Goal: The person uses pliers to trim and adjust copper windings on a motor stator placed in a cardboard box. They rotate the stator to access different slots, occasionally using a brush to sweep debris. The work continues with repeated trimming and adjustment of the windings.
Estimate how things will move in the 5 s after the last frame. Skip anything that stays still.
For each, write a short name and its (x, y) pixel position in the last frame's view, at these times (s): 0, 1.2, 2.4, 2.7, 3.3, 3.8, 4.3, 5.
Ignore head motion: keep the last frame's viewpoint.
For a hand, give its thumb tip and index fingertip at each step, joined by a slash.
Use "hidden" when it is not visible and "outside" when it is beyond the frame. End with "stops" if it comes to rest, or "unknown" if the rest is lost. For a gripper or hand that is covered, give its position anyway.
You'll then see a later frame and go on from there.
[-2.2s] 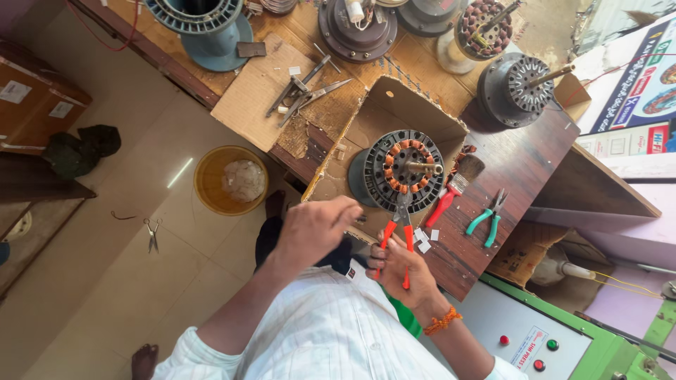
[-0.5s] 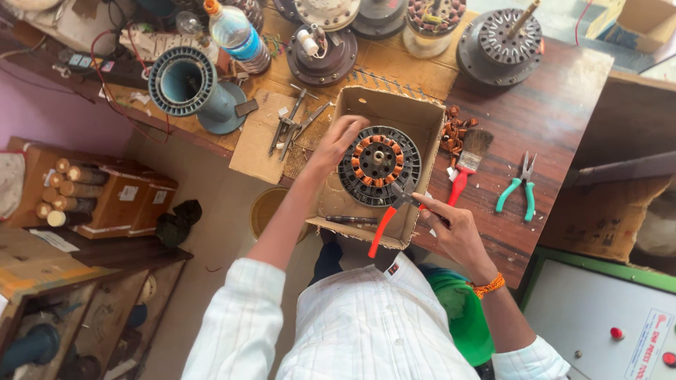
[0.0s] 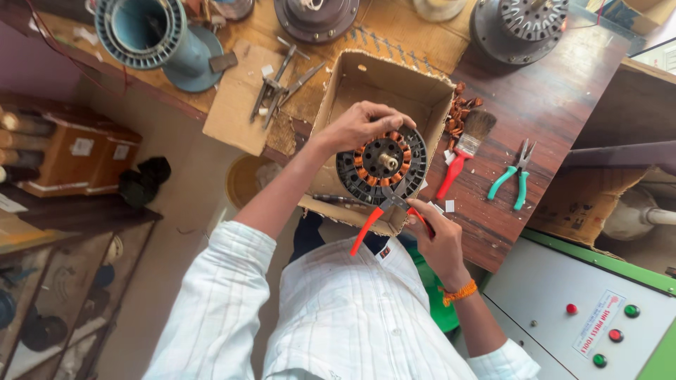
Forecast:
red-handled cutting pliers: (392, 206) (395, 200) (407, 200) (417, 212) (400, 192) (382, 203) stops
motor stator with copper windings: (382, 161) (382, 153) (395, 147) (370, 146) (367, 161) (370, 160) (379, 158) (357, 163)
left hand: (403, 121)/(411, 125) (380, 259)/(380, 263) (383, 146)/(365, 110) (368, 138)/(363, 95) (380, 200)/(390, 229) (354, 115)/(353, 116) (401, 107)/(406, 108) (333, 161)/(329, 168)
right hand: (409, 217)/(410, 200) (406, 217)/(392, 204) (408, 219)/(415, 195) (422, 229)/(420, 206) (412, 216)/(415, 190) (401, 219)/(400, 202) (400, 212)/(409, 195) (415, 222)/(397, 199)

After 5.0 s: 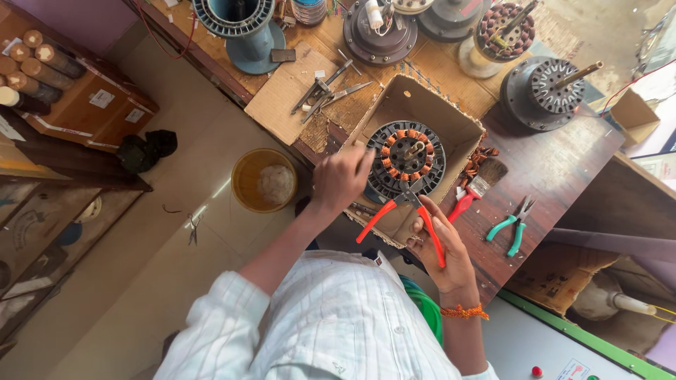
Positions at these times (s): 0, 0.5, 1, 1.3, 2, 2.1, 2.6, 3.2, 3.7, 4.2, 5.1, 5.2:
red-handled cutting pliers: (407, 203) (412, 197) (413, 210) (411, 214) (413, 204) (413, 206) (414, 194) (396, 204) (402, 200) (405, 212) (406, 217) (407, 217)
left hand: (370, 152)/(362, 160) (390, 254)/(388, 258) (358, 198)/(361, 184) (368, 213)/(367, 208) (405, 195)/(398, 223) (400, 200)/(391, 225) (401, 109)/(411, 106) (425, 127)/(430, 137) (364, 210)/(358, 214) (380, 258)/(376, 260) (399, 160)/(388, 129) (406, 164)/(393, 129)
right hand: (435, 222)/(420, 201) (420, 215)/(395, 217) (403, 222)/(396, 224) (401, 227)/(392, 230) (421, 224)/(427, 201) (423, 226)/(426, 204) (430, 211)/(430, 187) (413, 220)/(414, 203) (428, 222)/(415, 202) (415, 223)/(383, 235) (390, 232)/(387, 240) (394, 229)/(389, 241)

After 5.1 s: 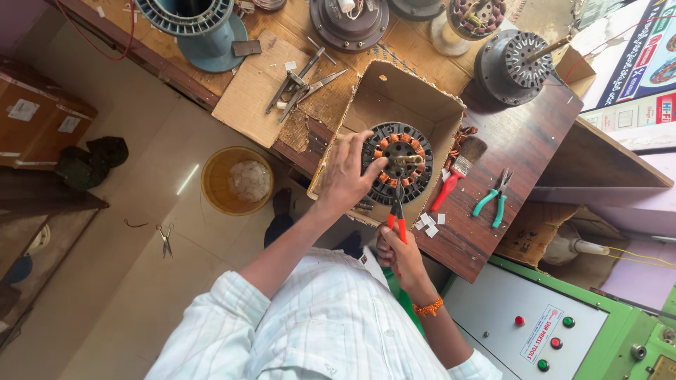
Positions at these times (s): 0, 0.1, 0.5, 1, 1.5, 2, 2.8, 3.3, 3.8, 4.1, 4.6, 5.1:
red-handled cutting pliers: (397, 213) (398, 213) (446, 219) (427, 198) (381, 198) (376, 198) (376, 196) (382, 199) (385, 204) (395, 203) (387, 198) (386, 206)
motor stator with copper windings: (396, 161) (396, 160) (386, 150) (378, 148) (378, 148) (378, 151) (376, 154) (382, 147) (382, 147) (382, 147) (385, 138) (389, 133)
left hand: (385, 160)/(371, 129) (393, 162)/(374, 127) (386, 134)/(389, 103) (403, 208)/(413, 230) (341, 136)/(335, 141) (385, 134)/(386, 119) (372, 116)/(369, 114) (360, 237)/(355, 242) (393, 252)/(375, 262) (366, 194)/(365, 200) (368, 120)/(364, 117) (384, 125)/(356, 89)
right hand: (384, 230)/(381, 238) (387, 227)/(383, 239) (435, 229)/(428, 224) (435, 206)/(432, 190) (401, 218)/(398, 204) (395, 216)/(401, 197) (403, 207)/(393, 201) (397, 224)/(393, 200) (397, 217)/(365, 225) (394, 220)/(376, 223) (385, 226)/(373, 225) (386, 227)/(377, 213)

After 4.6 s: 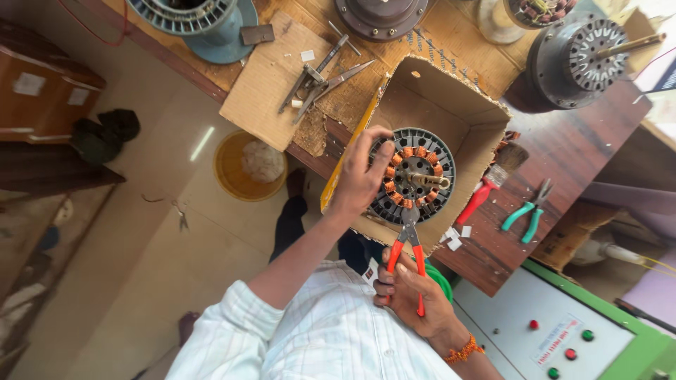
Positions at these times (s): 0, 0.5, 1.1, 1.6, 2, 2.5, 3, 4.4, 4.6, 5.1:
red-handled cutting pliers: (408, 234) (406, 234) (461, 253) (445, 233) (420, 232) (391, 222) (390, 221) (400, 228) (402, 229) (403, 235)
motor stator with copper windings: (412, 175) (417, 172) (410, 173) (419, 190) (419, 190) (402, 175) (400, 169) (397, 177) (397, 177) (409, 173)
left hand: (392, 145)/(388, 136) (411, 152)/(380, 103) (399, 125)/(394, 109) (424, 248)/(432, 271) (389, 231)/(379, 235) (429, 134)/(414, 123) (419, 126)/(408, 119) (391, 278)/(375, 287) (395, 289)/(373, 293) (392, 154)/(377, 130)
right hand: (403, 269)/(389, 262) (403, 259)/(395, 241) (454, 269)/(460, 249) (455, 251)/(448, 226) (441, 257)/(437, 234) (415, 245)/(411, 228) (413, 241)/(434, 213) (415, 245)/(374, 256) (412, 249)/(377, 252) (396, 259)/(385, 264)

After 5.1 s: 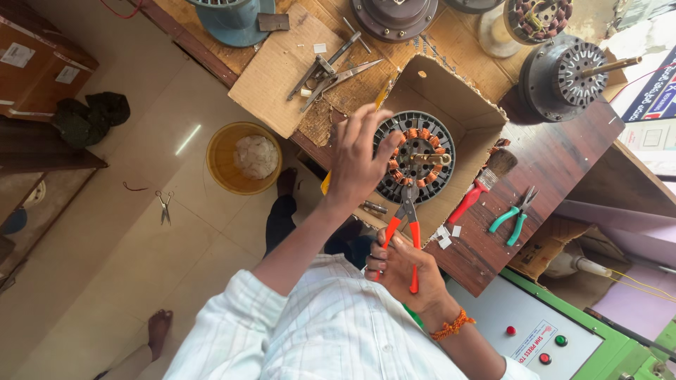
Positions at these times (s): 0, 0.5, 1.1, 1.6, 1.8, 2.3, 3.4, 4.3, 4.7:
red-handled cutting pliers: (405, 215) (407, 219) (413, 217) (461, 234) (467, 226) (452, 203) (394, 195) (399, 198) (400, 212)
motor stator with copper windings: (414, 156) (414, 158) (410, 156) (410, 149) (404, 151) (404, 151) (403, 152) (403, 166) (403, 166)
left hand: (402, 133)/(389, 112) (405, 124)/(397, 115) (408, 126)/(397, 115) (407, 107)/(409, 101) (373, 138)/(376, 145) (417, 203)/(406, 237) (415, 118)/(425, 114) (382, 253)/(373, 257) (380, 232)/(366, 245)
right hand: (397, 237)/(386, 243) (391, 240)/(392, 246) (411, 234)/(406, 235) (459, 251)/(463, 233) (483, 242)/(477, 225) (467, 226)/(467, 204) (415, 215)/(420, 205) (413, 216)/(416, 194) (409, 224)/(375, 230)

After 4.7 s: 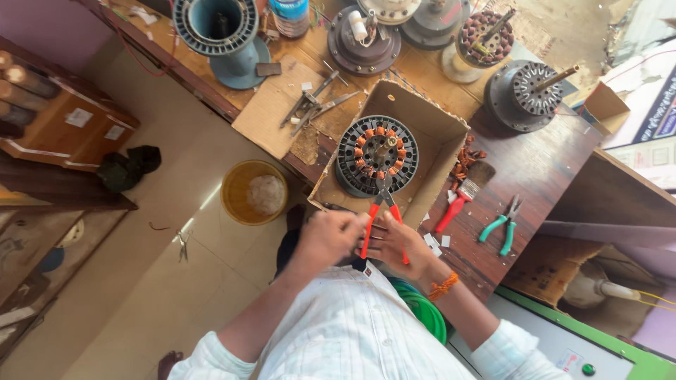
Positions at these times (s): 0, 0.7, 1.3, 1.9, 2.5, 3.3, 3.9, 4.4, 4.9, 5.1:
red-handled cutting pliers: (383, 203) (387, 202) (413, 218) (419, 197) (385, 195) (377, 187) (382, 178) (389, 188) (395, 196) (401, 194)
motor stator with copper windings: (378, 154) (378, 151) (383, 140) (386, 144) (386, 144) (374, 146) (381, 147) (386, 150) stops
left hand: (364, 216)/(353, 230) (375, 148)/(345, 119) (376, 139)/(379, 98) (395, 199)/(409, 220) (354, 138)/(350, 141) (377, 120)/(382, 109) (373, 100)/(374, 92) (371, 224)/(366, 226) (378, 251)/(372, 253) (383, 266)/(366, 263)
right hand: (391, 211)/(363, 221) (383, 218)/(372, 219) (422, 230)/(410, 222) (428, 211)/(422, 191) (405, 215)/(401, 203) (388, 207)/(394, 192) (404, 191)/(392, 181) (412, 199)/(404, 186) (409, 200)/(376, 214) (407, 208)/(383, 218)

